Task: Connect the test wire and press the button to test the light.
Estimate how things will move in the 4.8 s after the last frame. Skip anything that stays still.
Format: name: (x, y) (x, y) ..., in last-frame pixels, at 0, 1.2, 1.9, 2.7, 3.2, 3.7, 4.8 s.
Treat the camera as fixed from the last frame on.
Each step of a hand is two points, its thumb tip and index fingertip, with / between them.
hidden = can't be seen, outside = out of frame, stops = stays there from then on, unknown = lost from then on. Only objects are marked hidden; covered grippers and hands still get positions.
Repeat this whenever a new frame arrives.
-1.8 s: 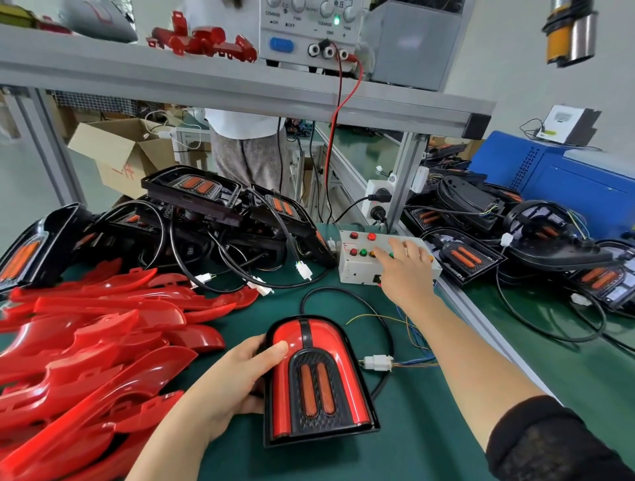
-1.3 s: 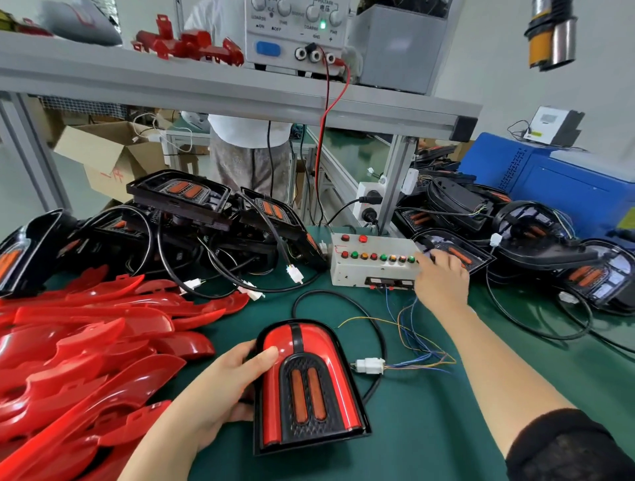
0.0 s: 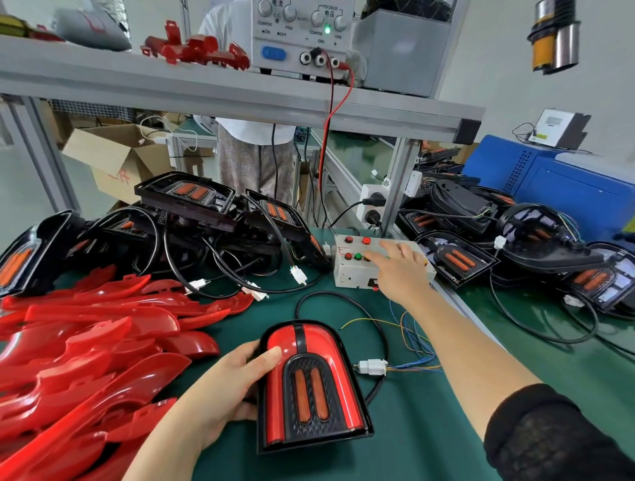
red and black tail light: (310, 383) (309, 384) (303, 390) (303, 390) (303, 390) (297, 387) (304, 377)
test wires with white connector: (378, 367) (378, 367) (383, 353) (424, 326) (398, 339) (392, 339) (392, 339)
left hand: (283, 347)/(288, 346) (282, 347)/(288, 348) (376, 355)/(364, 340) (356, 315)/(347, 314) (345, 330)/(346, 329) (296, 322)/(277, 310) (298, 366)/(279, 347)
right hand: (386, 267)/(365, 247) (371, 267)/(357, 247) (384, 355)/(385, 352) (434, 328)/(432, 334) (360, 361)/(358, 345) (324, 346)/(331, 333) (367, 372)/(357, 357)

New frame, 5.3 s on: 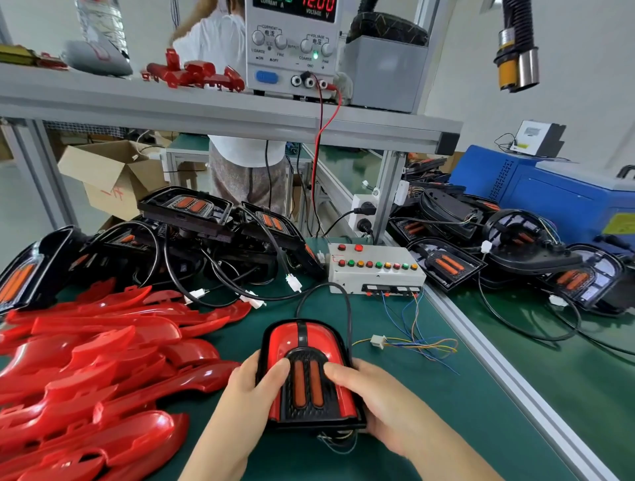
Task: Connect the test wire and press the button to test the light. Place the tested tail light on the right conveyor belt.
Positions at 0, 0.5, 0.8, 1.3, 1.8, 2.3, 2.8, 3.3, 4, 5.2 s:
red and black tail light: (308, 375) (336, 375) (378, 337) (538, 329) (607, 374) (591, 371) (537, 351) stops
black tail light base with orange strips: (188, 207) (188, 207) (188, 207) (188, 207) (188, 207) (188, 207) (188, 207) (193, 211) (206, 222) (310, 388)
left hand: (288, 355)/(297, 347) (296, 334)/(332, 352) (355, 314)/(360, 317) (510, 312)/(518, 310) (540, 376)/(564, 364) (536, 393)/(545, 388) (312, 262)/(319, 255) (144, 196)/(106, 205) (152, 221)/(153, 210) (279, 358)/(276, 331)
right hand: (320, 369)/(316, 369) (351, 362)/(337, 360) (389, 331)/(381, 334) (552, 332)/(534, 340) (614, 376)/(598, 395) outside (358, 273)/(350, 267) (216, 221)/(208, 209) (228, 199)/(252, 199) (348, 338)/(328, 349)

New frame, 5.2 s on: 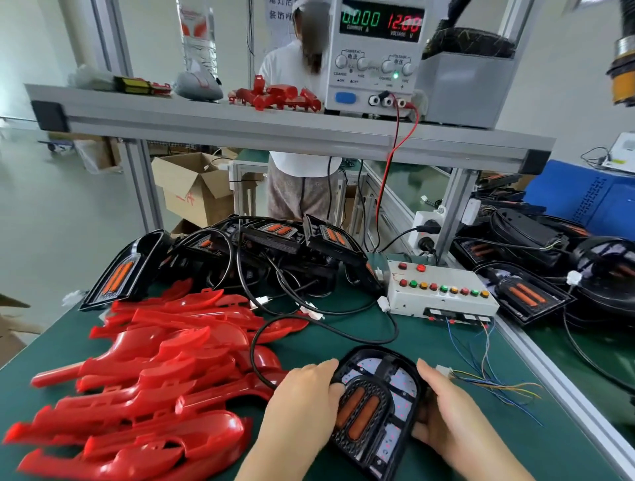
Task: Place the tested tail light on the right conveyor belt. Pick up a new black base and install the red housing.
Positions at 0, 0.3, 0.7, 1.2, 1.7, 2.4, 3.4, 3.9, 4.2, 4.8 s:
black tail light base with orange strips: (365, 409) (358, 412) (352, 412) (353, 413) (374, 421) (355, 408) (353, 406) (353, 406) stops
curved red housing piece: hidden hidden hidden (273, 270) (373, 362) (410, 403) stops
left hand: (340, 374)/(336, 345) (265, 310)/(270, 308) (201, 319)/(201, 316) (259, 256)/(267, 249) (380, 362)/(370, 335) outside/(410, 416) outside/(403, 425) outside/(401, 419) (408, 462)/(398, 418) (416, 437)/(408, 415)
right hand: (411, 363)/(389, 372) (404, 365)/(389, 370) (404, 364)/(382, 369) (410, 354)/(377, 365) (414, 366)/(392, 368) (430, 357)/(383, 381) (408, 376)/(384, 368) (415, 369)/(385, 372) (413, 376)/(388, 370) (411, 369)/(392, 355)

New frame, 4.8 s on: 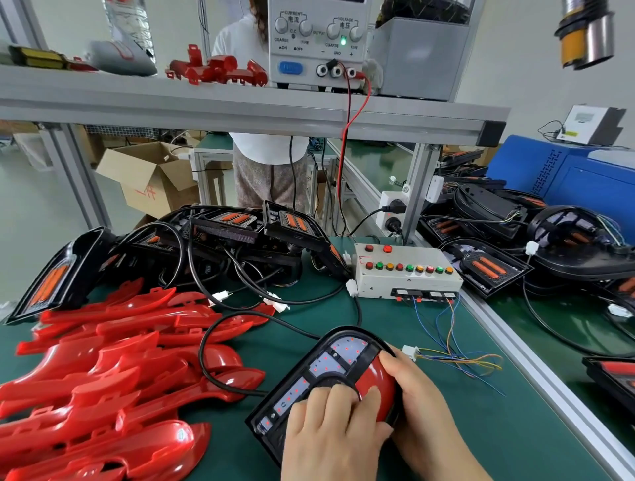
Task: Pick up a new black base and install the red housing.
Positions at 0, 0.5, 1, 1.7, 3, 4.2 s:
black tail light base with orange strips: (322, 395) (339, 369) (334, 370) (331, 369) (332, 356) (341, 353)
curved red housing piece: (375, 389) (373, 386) (369, 386) (364, 385) (367, 363) (357, 383)
left hand: (381, 425)/(373, 403) (360, 409)/(342, 359) (354, 413)/(325, 370) (363, 440)/(336, 363) (355, 412)/(321, 352) (295, 331)/(300, 338)
right hand: (374, 355)/(357, 342) (388, 331)/(376, 332) (382, 330)/(371, 328) (371, 337)/(361, 331) (340, 396)/(314, 377) (370, 356)/(400, 309)

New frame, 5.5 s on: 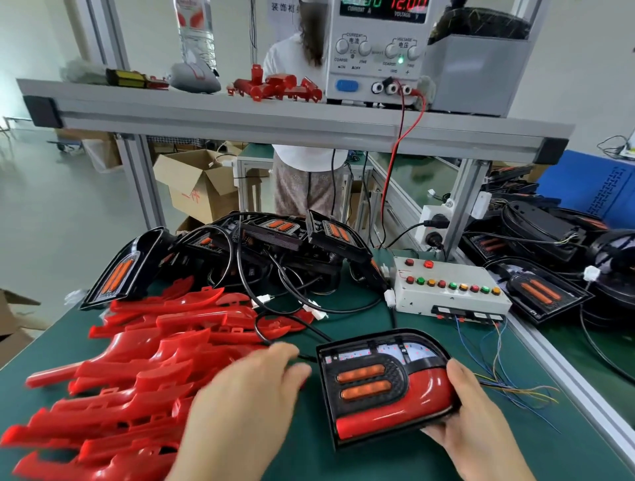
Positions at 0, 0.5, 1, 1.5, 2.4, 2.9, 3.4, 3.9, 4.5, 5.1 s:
black tail light base with orange strips: (383, 384) (376, 391) (370, 401) (368, 413) (367, 416) (365, 416) (367, 416) (363, 416) stops
curved red housing piece: (400, 410) (392, 415) (389, 428) (385, 442) (384, 444) (382, 446) (383, 444) (379, 446) stops
curved red housing piece: (171, 301) (183, 300) (203, 275) (372, 335) (382, 366) (383, 365) (383, 369) (369, 370) stops
left hand: (310, 351)/(302, 330) (189, 305)/(178, 294) (202, 287)/(189, 277) (378, 340)/(374, 342) (397, 362)/(395, 332) (392, 364)/(395, 332) (388, 365)/(393, 332) (382, 346)/(353, 358) (360, 346)/(385, 330) (351, 349)/(381, 331)
right hand: (439, 361)/(423, 354) (428, 364)/(409, 364) (423, 373)/(401, 371) (432, 374)/(396, 379) (426, 369)/(395, 377) (426, 373)/(391, 380) (415, 365)/(391, 378) (409, 363)/(393, 360) (411, 363)/(394, 365) (408, 363)/(398, 365)

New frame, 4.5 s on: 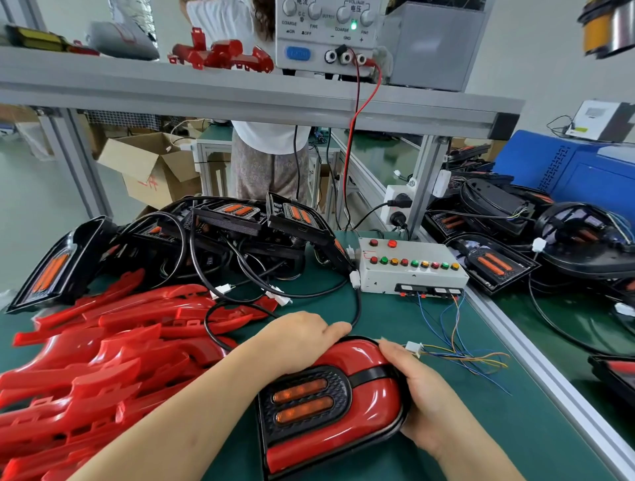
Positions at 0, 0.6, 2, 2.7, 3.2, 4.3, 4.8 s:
black tail light base with orange strips: (327, 400) (327, 401) (338, 401) (335, 404) (338, 404) (337, 383) (336, 380)
curved red housing piece: (343, 430) (343, 429) (354, 432) (355, 432) (356, 433) (366, 400) (370, 394)
curved red housing piece: (335, 356) (336, 356) (344, 356) (339, 355) (339, 356) (329, 338) (310, 355)
left hand: (324, 329)/(349, 312) (315, 333)/(345, 312) (319, 335)/(346, 304) (312, 330)/(320, 309) (296, 336)/(327, 304) (305, 326)/(313, 285) (360, 309)/(353, 316)
right hand: (373, 342)/(357, 346) (370, 343)/(361, 345) (363, 307)/(359, 334) (349, 301)/(348, 328) (356, 308)/(345, 334) (374, 317)/(364, 346) (366, 302)/(352, 317)

